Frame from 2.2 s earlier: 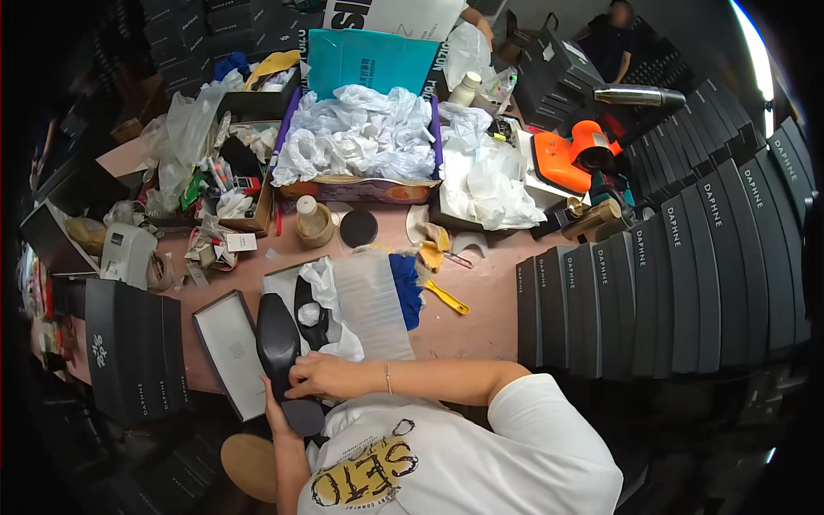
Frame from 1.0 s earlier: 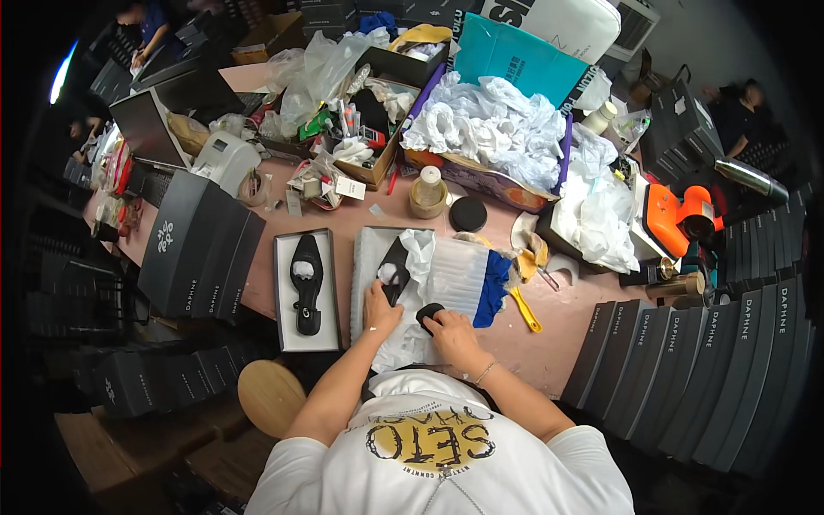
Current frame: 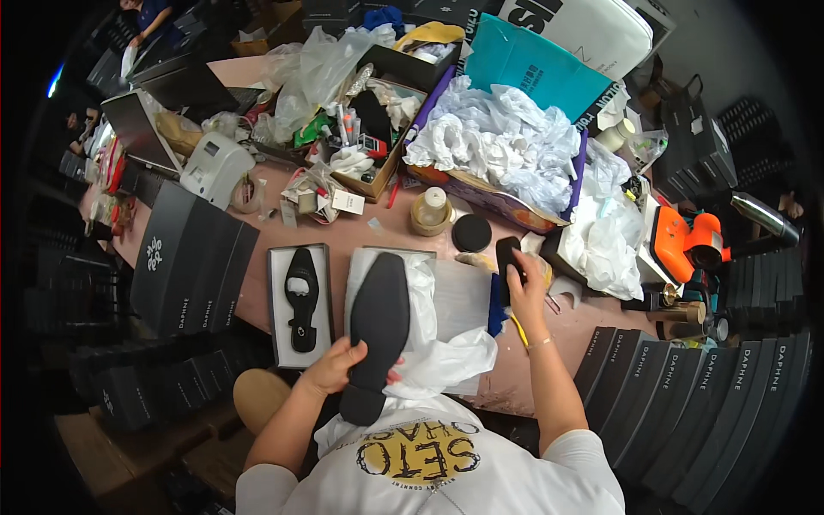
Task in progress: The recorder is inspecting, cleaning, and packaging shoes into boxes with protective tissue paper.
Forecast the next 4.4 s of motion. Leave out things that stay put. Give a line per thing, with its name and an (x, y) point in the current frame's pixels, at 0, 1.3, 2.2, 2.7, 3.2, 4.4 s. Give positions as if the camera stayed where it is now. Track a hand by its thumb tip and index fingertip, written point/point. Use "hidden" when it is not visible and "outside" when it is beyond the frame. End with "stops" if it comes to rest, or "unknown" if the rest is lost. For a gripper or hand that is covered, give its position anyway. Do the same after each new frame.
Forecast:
black slingback shoe: (375, 335) (416, 358) (345, 361) (371, 375) (374, 384) (340, 340)
black oval polishing sponge: (510, 263) hidden (409, 342) (372, 338) (378, 360) (411, 320)
white translucent shoe bag: (448, 358) (510, 395) (402, 331) stops
left hand: (363, 338)/(390, 339) (417, 374)/(425, 367) (326, 352)/(376, 362) (336, 365)/(397, 383) (335, 374)/(396, 376) (320, 333)/(366, 330)
right hand: (506, 270)/(509, 254) (495, 408)/(505, 395) (403, 358)/(400, 344) (383, 365)/(374, 356) (393, 389)/(377, 384) (411, 327)/(403, 310)

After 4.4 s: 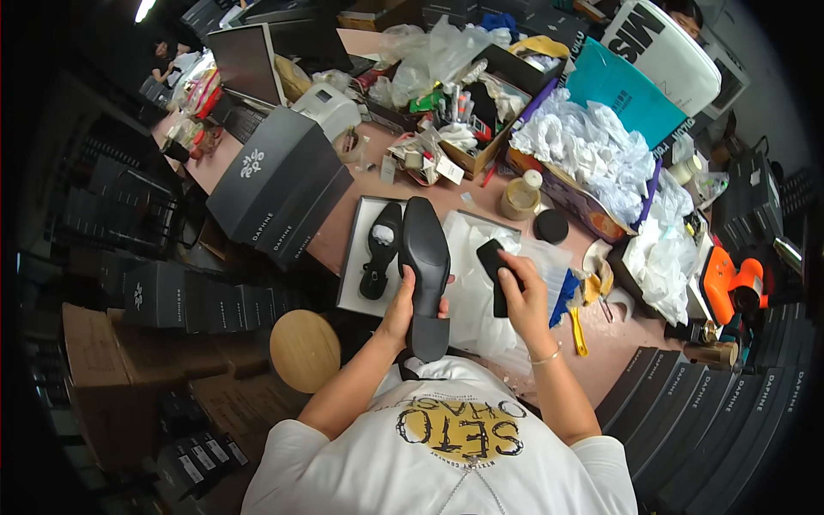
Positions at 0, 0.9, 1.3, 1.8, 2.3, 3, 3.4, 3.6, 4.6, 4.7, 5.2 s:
black slingback shoe: (381, 248) (381, 248) (381, 248) (381, 248) (381, 248) (381, 248) (383, 244) (379, 240) (452, 303) (449, 315) (425, 255)
black slingback shoe: (426, 277) (377, 242) (390, 238) (413, 238) (456, 306) (455, 293) (472, 247) stops
black oval polishing sponge: (496, 270) (445, 280) (422, 284) (473, 283) (451, 296) (477, 243) (491, 279) (497, 266) (438, 308) (473, 261) (436, 296)
left hand: (407, 267)/(447, 278) (376, 227)/(390, 231) (382, 239)/(418, 237) (390, 236)/(435, 243) (437, 306)/(462, 333) (446, 299)/(464, 320) (387, 273)/(371, 246) (380, 269)/(377, 251) (418, 308)/(448, 336) (420, 304)/(452, 337) (411, 249)/(432, 266)
right hand: (495, 277)/(491, 260) (439, 326)/(421, 309) (446, 303)/(430, 285) (470, 302)/(462, 280) (458, 311)/(450, 301) (481, 258)/(478, 246) (494, 275)/(493, 264) (500, 266)/(499, 252) (445, 313)/(444, 300) (461, 293)/(458, 277) (449, 323)/(441, 301)

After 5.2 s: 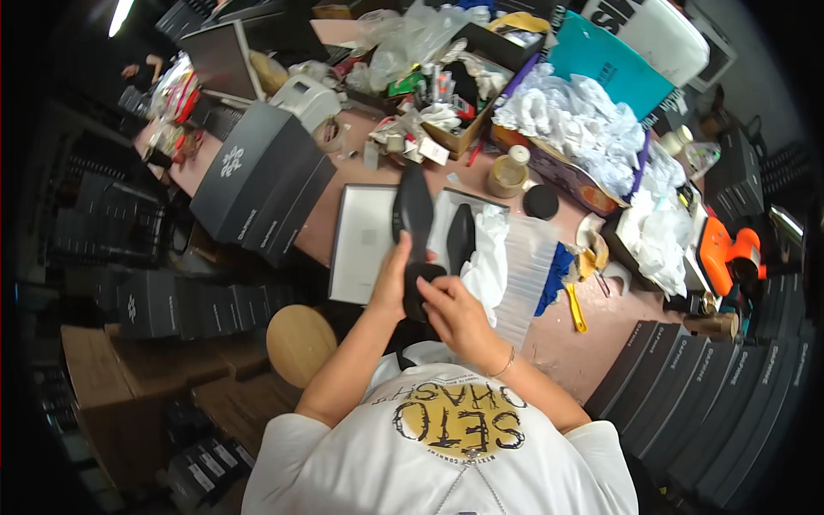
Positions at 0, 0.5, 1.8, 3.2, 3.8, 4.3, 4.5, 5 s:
black slingback shoe: (413, 238) (448, 248) (457, 249) (436, 271) (437, 304) (451, 293) (466, 297) (475, 297)
black slingback shoe: (460, 238) hidden (508, 291) (486, 271) (469, 309) (492, 296) (499, 307) (584, 348)
black oval polishing sponge: (427, 281) (549, 314) stops
left hand: (399, 234)/(422, 249) (451, 304)/(447, 267) (449, 266)/(442, 251) (406, 274)/(437, 271) (414, 295)/(427, 268) (433, 264)/(455, 284) (443, 264)/(467, 280) (462, 266)/(476, 290)
right hand: (443, 307)/(433, 286) (450, 282)/(481, 237) (501, 310)/(524, 288) (492, 314)/(482, 282) (487, 309)/(476, 287) (510, 273)/(487, 279) (517, 286)/(494, 290) (593, 335)/(598, 335)

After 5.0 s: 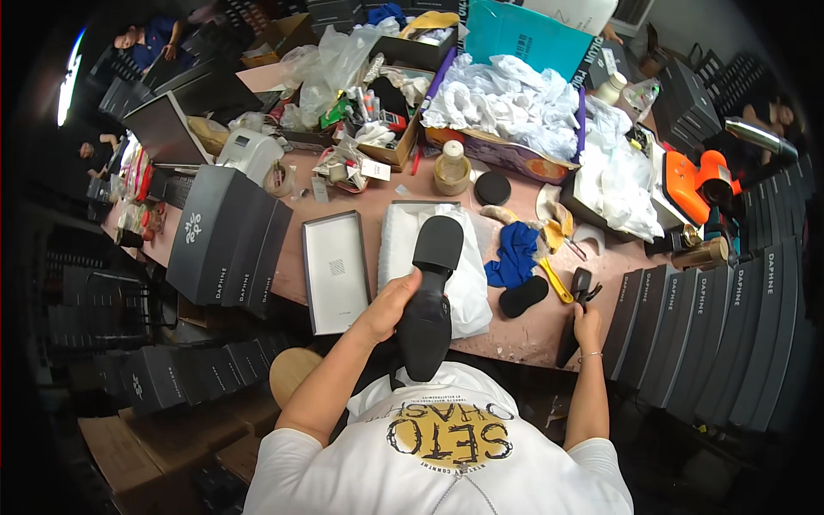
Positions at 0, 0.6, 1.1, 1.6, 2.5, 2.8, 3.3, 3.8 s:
black slingback shoe: (429, 296) (487, 288) (513, 291) (454, 321) (423, 329) (435, 310) (450, 303) hidden
white translucent shoe bag: (469, 294) (469, 294) (442, 294) (431, 267) (385, 274) (363, 274) (365, 260) (393, 252)
left hand: (419, 270)/(441, 290) (405, 256)/(402, 233) (407, 276)/(401, 281) (392, 291)/(392, 279) (375, 303)/(373, 283) (362, 295)/(362, 277) (390, 282)/(388, 272) (426, 325)/(429, 303)
right hand: (580, 301)/(586, 299) (523, 330)/(496, 296) (558, 331)/(522, 283) (455, 331)/(458, 288) (426, 329)/(417, 299) (455, 293)/(434, 298) (471, 287)/(433, 308) (411, 274)/(400, 262)

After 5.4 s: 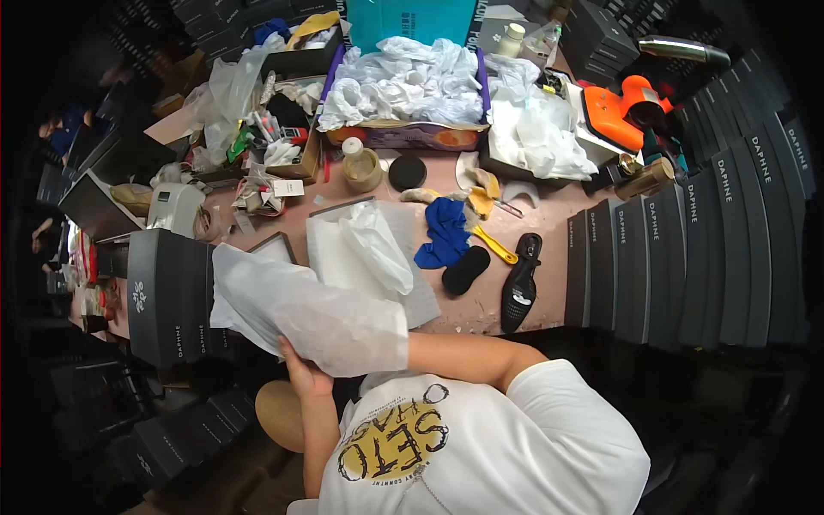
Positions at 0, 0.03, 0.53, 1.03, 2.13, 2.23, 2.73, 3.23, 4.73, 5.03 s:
black slingback shoe: (303, 322) (296, 322) (303, 301) (307, 276) (356, 279) (357, 276) (362, 269) hidden hidden hidden
black slingback shoe: (520, 283) (520, 283) (520, 283) (520, 283) (520, 283) (520, 283) (520, 283) (520, 283) (359, 324) (357, 329)
white translucent shoe bag: (309, 315) (303, 319) (323, 299) (317, 277) (356, 279) (357, 276) (362, 269) hidden hidden hidden
white translucent shoe bag: (377, 247) (377, 247) (377, 247) (377, 247) (267, 245) (257, 249) stops
white ribbed foam sheet: (350, 264) (350, 264) (350, 264) (350, 264) (350, 264) (350, 264) (350, 264) (382, 265) (393, 258) (393, 258)
crumpled white paper stuffing: (520, 299) (520, 299) (520, 299) (520, 299) hidden hidden hidden hidden (330, 296) (324, 302)
left hand: (280, 336)/(298, 313) (275, 337)/(294, 313) (301, 321)/(299, 307) (344, 328)/(322, 308) (252, 277)/(233, 273) (278, 303)/(269, 297) (334, 330)/(348, 338) (387, 346)/(386, 335) (311, 307)/(352, 293) (306, 312)/(342, 296)
right hand: (304, 327)/(293, 306) (308, 331)/(295, 311) (509, 239)/(454, 218) (398, 334)/(366, 333) (360, 307)/(376, 267) (363, 302)/(381, 255) (379, 298)/(379, 260) (361, 302)/(353, 279) (342, 302)/(342, 296) (338, 309)/(334, 302)

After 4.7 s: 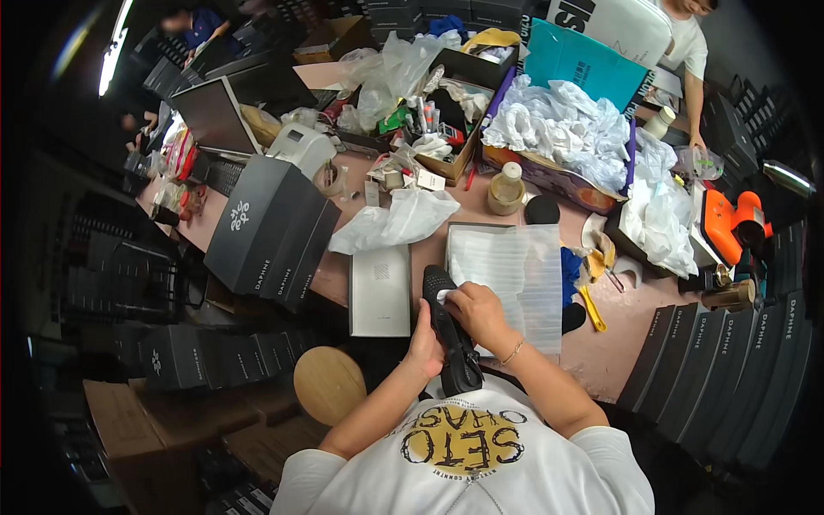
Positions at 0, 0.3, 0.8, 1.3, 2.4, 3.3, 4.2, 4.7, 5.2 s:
black slingback shoe: (449, 331) (445, 335) (443, 328) (423, 327) (455, 322) (513, 299) (509, 297) (467, 342) (441, 334)
white translucent shoe bag: (394, 220) (394, 220) (394, 220) (394, 220) (394, 220) (389, 227) (393, 250) (384, 277) (364, 299)
crumpled white paper stuffing: (445, 296) (437, 299) (500, 279) (500, 279) (445, 308) hidden hidden hidden hidden
left hand: (419, 298)/(459, 301) (409, 301)/(447, 300) (413, 300)/(443, 298) (388, 261)/(408, 264) (417, 295)/(458, 292) (417, 217)/(411, 208) (395, 267)/(397, 275) (390, 306)/(383, 307) (392, 320)/(393, 306)
right hand: (450, 306)/(451, 300) (442, 310)/(442, 303) (414, 309)/(431, 307) (382, 327)/(408, 312) (459, 318)/(456, 305) (524, 305)/(507, 288) (543, 312)/(500, 301) (481, 353)/(465, 350) (427, 324)/(414, 318)

